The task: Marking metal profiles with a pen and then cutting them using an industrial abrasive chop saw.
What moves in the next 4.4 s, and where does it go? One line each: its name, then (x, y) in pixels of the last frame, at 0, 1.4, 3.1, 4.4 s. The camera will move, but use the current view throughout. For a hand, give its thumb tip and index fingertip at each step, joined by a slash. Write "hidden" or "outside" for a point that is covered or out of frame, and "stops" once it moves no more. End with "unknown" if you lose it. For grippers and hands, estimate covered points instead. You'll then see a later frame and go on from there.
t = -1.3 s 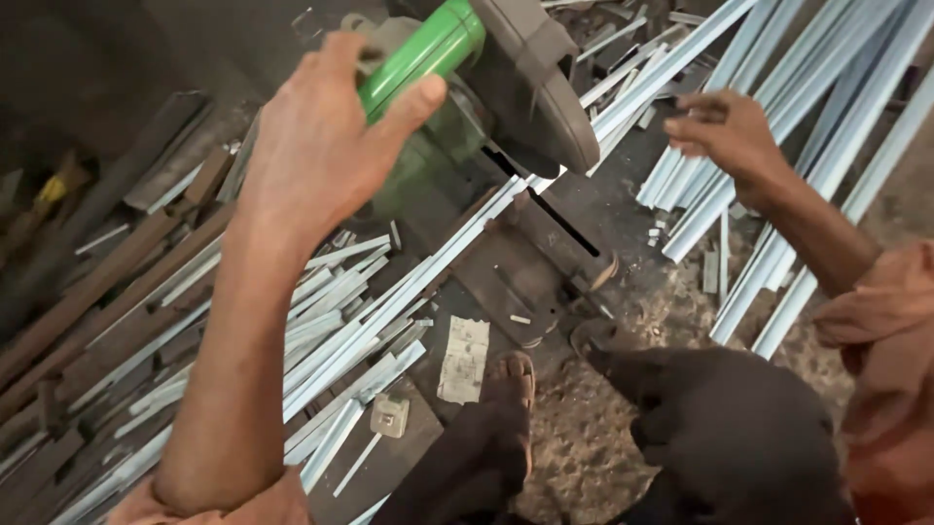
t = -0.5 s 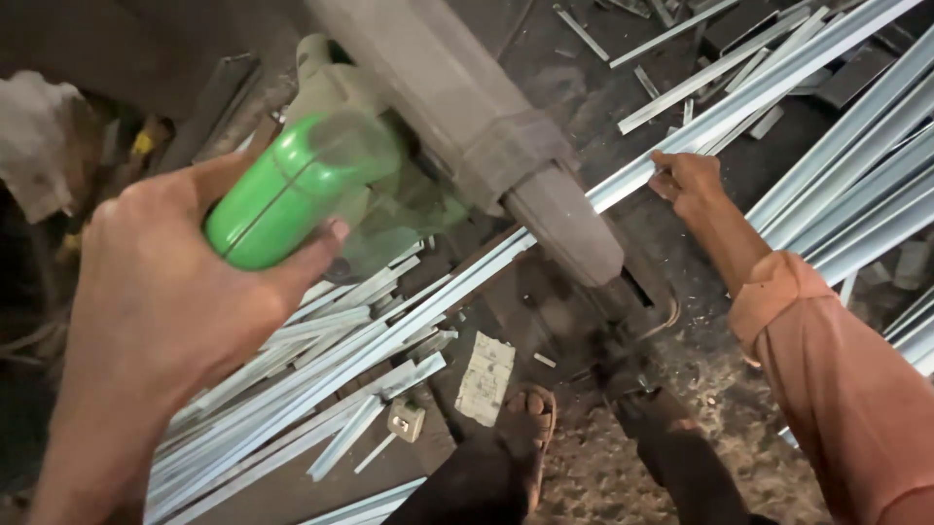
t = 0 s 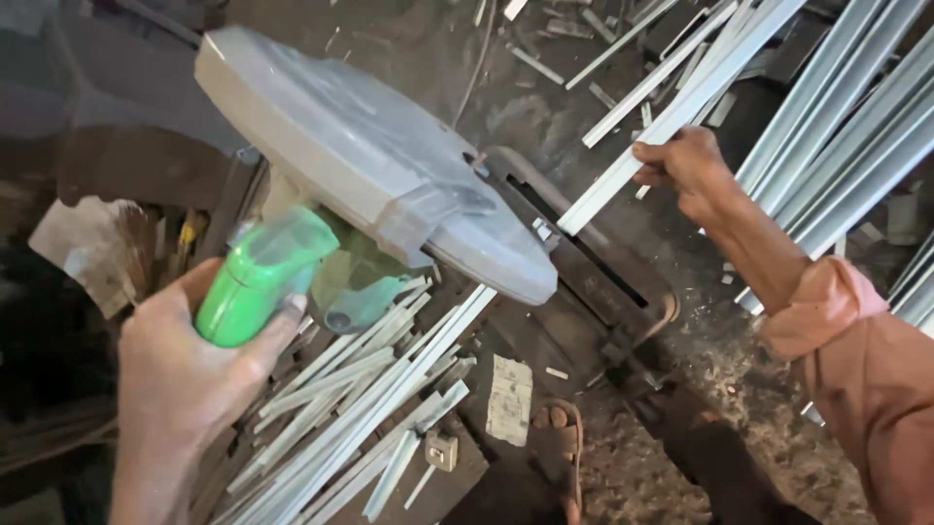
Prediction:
chop saw head with green handle: (350, 197) (363, 176) (244, 45) (244, 45)
shorter silver metal profile: (686, 105) (605, 133) (630, 161) outside
left hand: (299, 305)/(261, 273) (305, 267)/(283, 228) (454, 140)/(412, 111) (397, 408)/(385, 397)
right hand: (638, 147)/(641, 147) (567, 156)/(587, 151) (510, 310)/(509, 301) unknown

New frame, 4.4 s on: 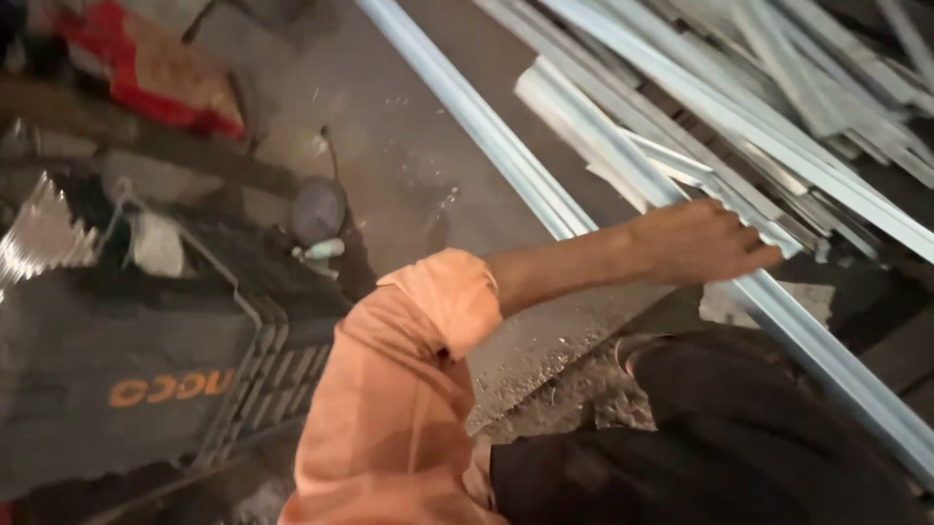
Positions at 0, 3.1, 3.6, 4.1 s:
long silver metal profile: hidden (723, 112) (704, 165) (809, 277)
left hand: (740, 257)/(764, 243) (717, 148)/(753, 110) (655, 135)/(693, 122) (805, 302)/(867, 290)

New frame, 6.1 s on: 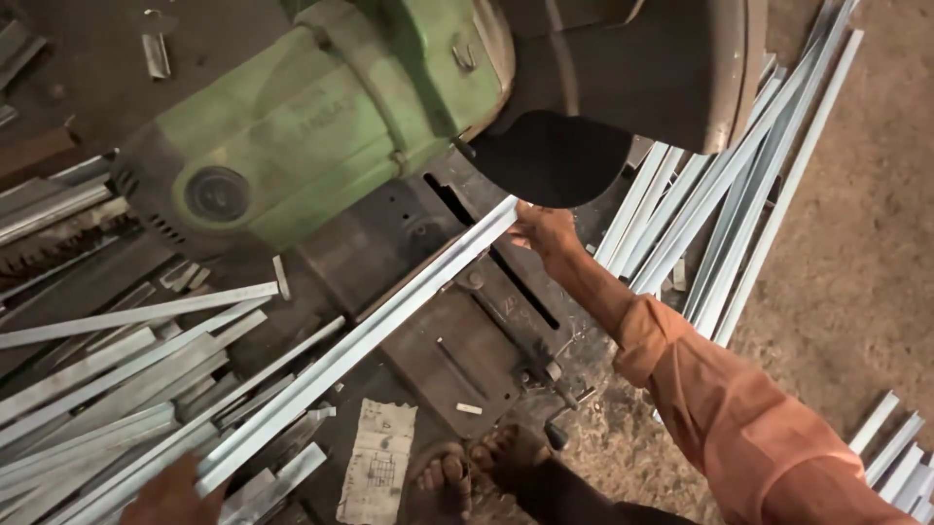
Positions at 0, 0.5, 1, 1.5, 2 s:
long silver metal profile: (277, 416) (247, 458) (244, 448) (189, 489) (189, 489)
small square tape measure: outside outside outside (298, 513) (323, 477)
left hand: (224, 479)/(199, 453) (218, 508)/(190, 490) (264, 449)/(205, 435) outside (324, 477)/(321, 455)
right hand: (522, 202)/(517, 204) (568, 189)/(572, 179) (515, 390)/(517, 376) (456, 361)/(455, 336) (437, 405)/(420, 401)

